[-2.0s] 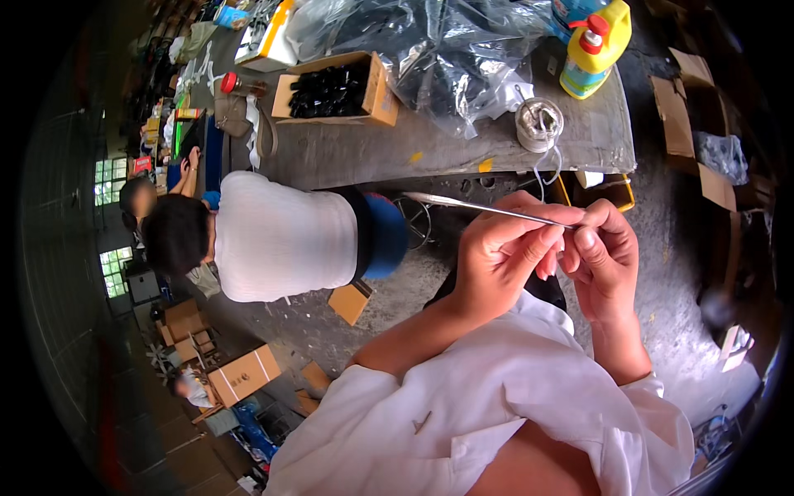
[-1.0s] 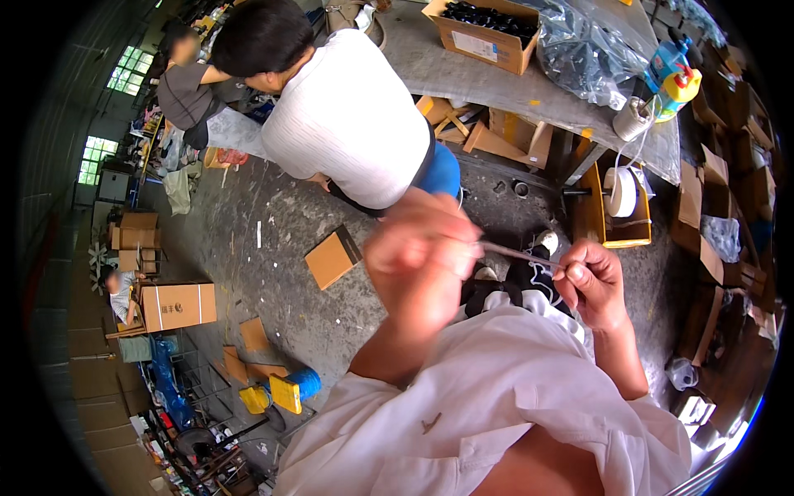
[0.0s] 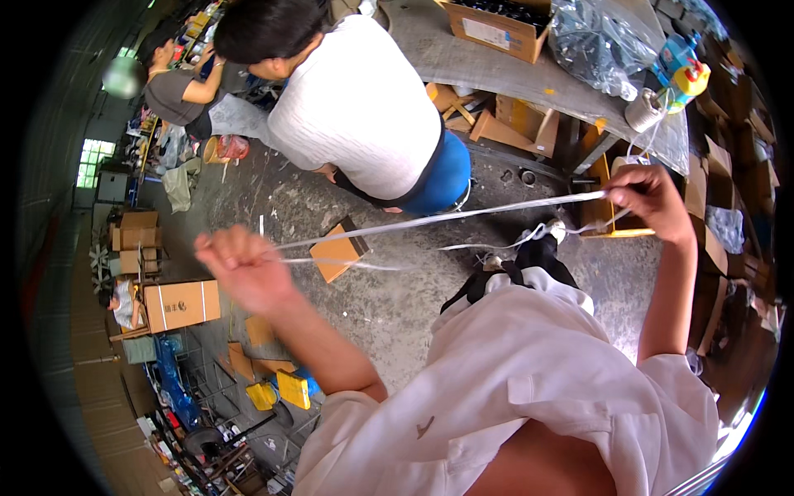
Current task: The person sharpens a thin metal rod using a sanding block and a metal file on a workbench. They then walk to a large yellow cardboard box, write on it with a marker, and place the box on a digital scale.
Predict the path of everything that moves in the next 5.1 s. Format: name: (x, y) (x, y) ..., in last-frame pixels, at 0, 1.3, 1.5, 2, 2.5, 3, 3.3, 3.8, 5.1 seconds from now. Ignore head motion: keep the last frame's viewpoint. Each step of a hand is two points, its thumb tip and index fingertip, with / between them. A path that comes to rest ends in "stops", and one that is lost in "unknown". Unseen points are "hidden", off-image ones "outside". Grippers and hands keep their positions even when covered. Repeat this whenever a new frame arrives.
long metal needle: (230, 252) hidden hidden (449, 137) (481, 144) (395, 245) (494, 217) (589, 191) hidden
white plastic string: (453, 216) (546, 368) (575, 269) (506, 240) (556, 241) (571, 222) (554, 285) (542, 263) (525, 274)
left hand: (197, 257)/(205, 242) (104, 333)/(105, 328) (105, 292)/(108, 299) (444, 138)/(486, 169) (511, 179)/(551, 192) (376, 234)/(430, 245) (468, 227)/(483, 246) (527, 269)/(523, 281) (317, 290)/(306, 284)

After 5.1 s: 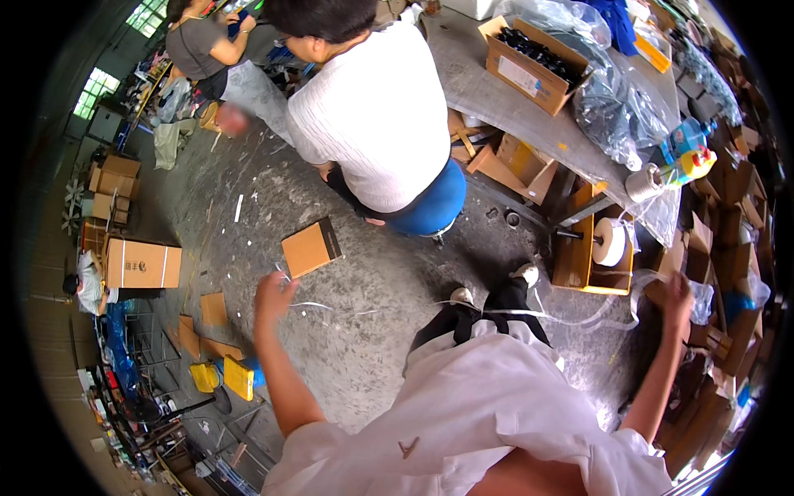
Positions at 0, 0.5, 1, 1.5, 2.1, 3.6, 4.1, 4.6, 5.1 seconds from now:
long metal needle: hidden (497, 257) (466, 287) (509, 270) (509, 274) (487, 286) (528, 291) (616, 298) (706, 376)
white plastic string: (509, 312) (444, 272) (429, 269) (468, 280) (485, 280) (467, 283) (407, 274) (549, 300) hidden
dark sandpaper strip with yellow backing: hidden hidden hidden hidden hidden (488, 223) (471, 271) (635, 324) (713, 404)
left hand: (294, 284)/(285, 275) (478, 288)/(491, 267) (475, 298)/(488, 293) (509, 273)/(514, 272) (506, 280)/(512, 281) (490, 291)/(492, 289) (451, 300)/(449, 295) (600, 316)/(599, 311) (689, 392)/(692, 387)
right hand: (676, 276)/(673, 273) (484, 278)/(471, 270) (510, 237)/(509, 242) (503, 160)/(505, 163) (473, 130)/(476, 130) (502, 234)/(502, 232) (499, 263)/(495, 259) (650, 321)/(662, 312) (719, 405)/(719, 396)

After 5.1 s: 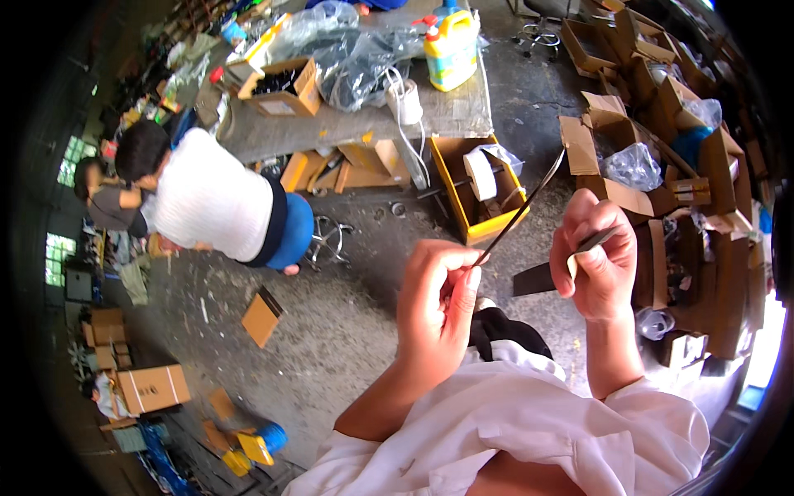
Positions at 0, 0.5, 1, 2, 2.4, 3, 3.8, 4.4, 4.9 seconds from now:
long metal needle: (507, 228) (545, 223) (537, 245) (583, 280) (593, 283) (570, 293) (575, 277) (566, 267) (543, 267)
white plastic string: hidden hidden hidden hidden hidden hidden hidden (534, 344) (513, 324)
dark sandpaper strip with yellow backing: (564, 264) (524, 255) (552, 252) (613, 287) (610, 306) (592, 304) (584, 296) (619, 257) (570, 280)
left hand: (473, 272)/(476, 262) (488, 291)/(498, 263) (482, 280)/(479, 269) (517, 345)/(509, 346) (524, 344)/(514, 363) (511, 349)/(504, 351) (507, 337)/(502, 349) (511, 331)/(501, 342) (489, 336)/(479, 342)
right hand: (584, 255)/(580, 241) (531, 260)/(540, 245) (526, 273)/(523, 262) (600, 300)/(588, 288) (585, 330)/(583, 320) (593, 299)/(585, 296) (569, 307)/(563, 290) (601, 260)/(592, 273) (564, 272)/(554, 284)

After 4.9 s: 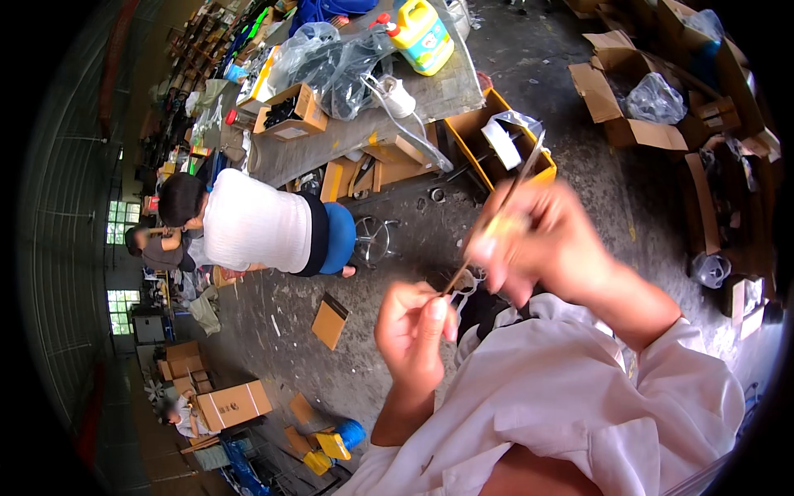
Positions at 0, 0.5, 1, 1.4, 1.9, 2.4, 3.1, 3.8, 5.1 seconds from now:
long metal needle: (491, 226) (492, 221) (497, 232) (498, 231) (478, 234) (463, 237) (475, 224) (481, 215) (448, 273)
white plastic string: (465, 288) (471, 307) (463, 319) (458, 328) (451, 321) (444, 313) (457, 320) hidden (430, 308)
dark sandpaper strip with yellow backing: (499, 236) (485, 262) (507, 228) (537, 219) (472, 277) (500, 210) (506, 196) (490, 212) (504, 241)
left hand: (437, 301)/(433, 308) (439, 299)/(444, 302) (449, 309)/(447, 307) (441, 315)/(447, 316) (436, 315)/(436, 321) (418, 311)/(419, 317) (431, 292)/(431, 303) (436, 285)/(434, 289) (410, 302)/(409, 301)
right hand: (481, 229)/(485, 242) (456, 279)/(453, 284) (486, 218)/(493, 217) (503, 199)/(513, 210) (446, 277)/(462, 284) (461, 203)/(477, 220) (470, 200)/(487, 210) (460, 234)/(465, 240) (476, 241)/(493, 241)

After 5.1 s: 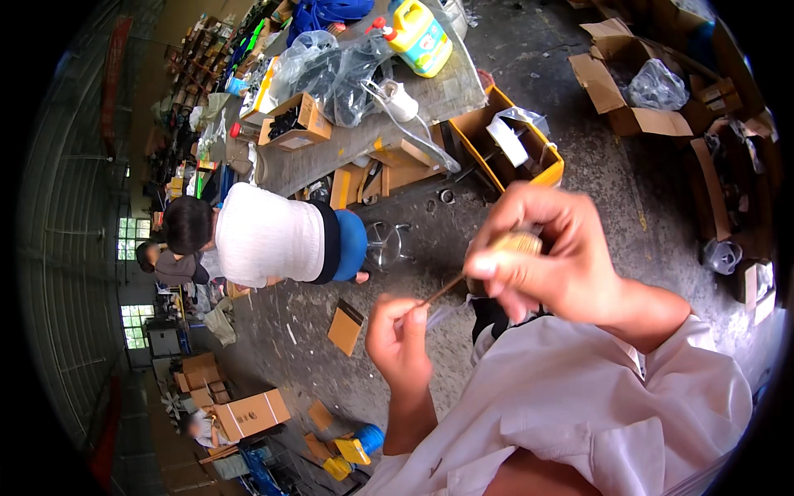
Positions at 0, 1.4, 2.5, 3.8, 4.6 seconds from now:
long metal needle: (457, 280) (460, 317) (465, 316) (486, 328) (436, 290)
white plastic string: (440, 316) (470, 329) hidden hidden (481, 334)
dark sandpaper strip with yellow backing: (509, 248) (534, 194) (505, 301) (555, 226) (516, 256)
left hand: (421, 311)/(420, 310) (453, 336)/(437, 329) (466, 327)/(447, 329) (473, 336)/(485, 343) (476, 314)/(439, 266)
right hand: (480, 250)/(498, 248) (528, 180)/(522, 185) (487, 293)/(489, 278) (549, 203)/(528, 176) (524, 281)/(505, 174)

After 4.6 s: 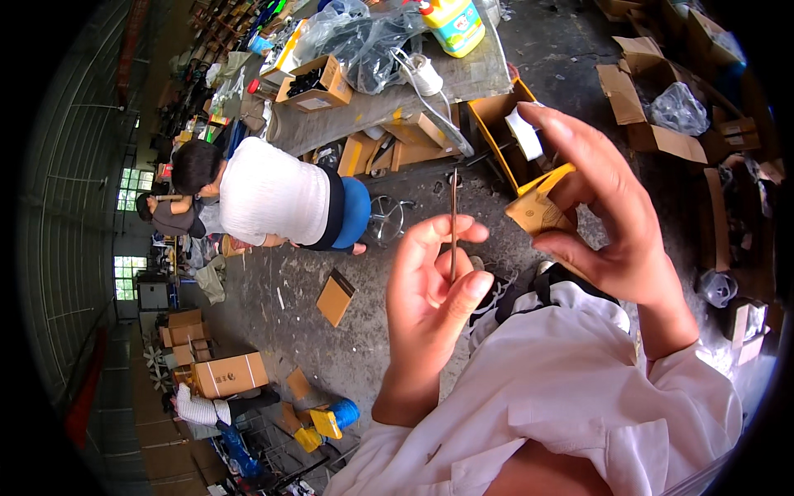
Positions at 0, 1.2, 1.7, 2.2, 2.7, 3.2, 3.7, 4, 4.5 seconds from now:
long metal needle: (453, 242) hidden (515, 183) (510, 182) (483, 168) (464, 96) (499, 61) (508, 54) (499, 80)
white plastic string: (493, 295) (549, 273) (528, 246) (512, 227) (501, 214) (438, 115) (476, 92) (489, 90) (452, 137)
dark sandpaper strip with yellow backing: (541, 213) (606, 168) (575, 164) (576, 183) (549, 162) (504, 102) (473, 98) (482, 92) (482, 85)
left hand: (491, 272)/(458, 218) (546, 358)/(540, 318) (577, 264)/(535, 191) (560, 231)/(545, 232) (531, 200)/(521, 199) (486, 122)/(480, 124) (467, 106)/(465, 112) (481, 96)/(472, 93) (494, 99)/(483, 90)
right hand: (542, 245)/(542, 127) (597, 249)/(630, 262) (582, 274)/(604, 281) (560, 216)/(536, 183) (498, 176)/(488, 176) (469, 83)/(463, 92) (505, 42)/(492, 46) (508, 48)/(501, 50) (508, 82)/(497, 77)

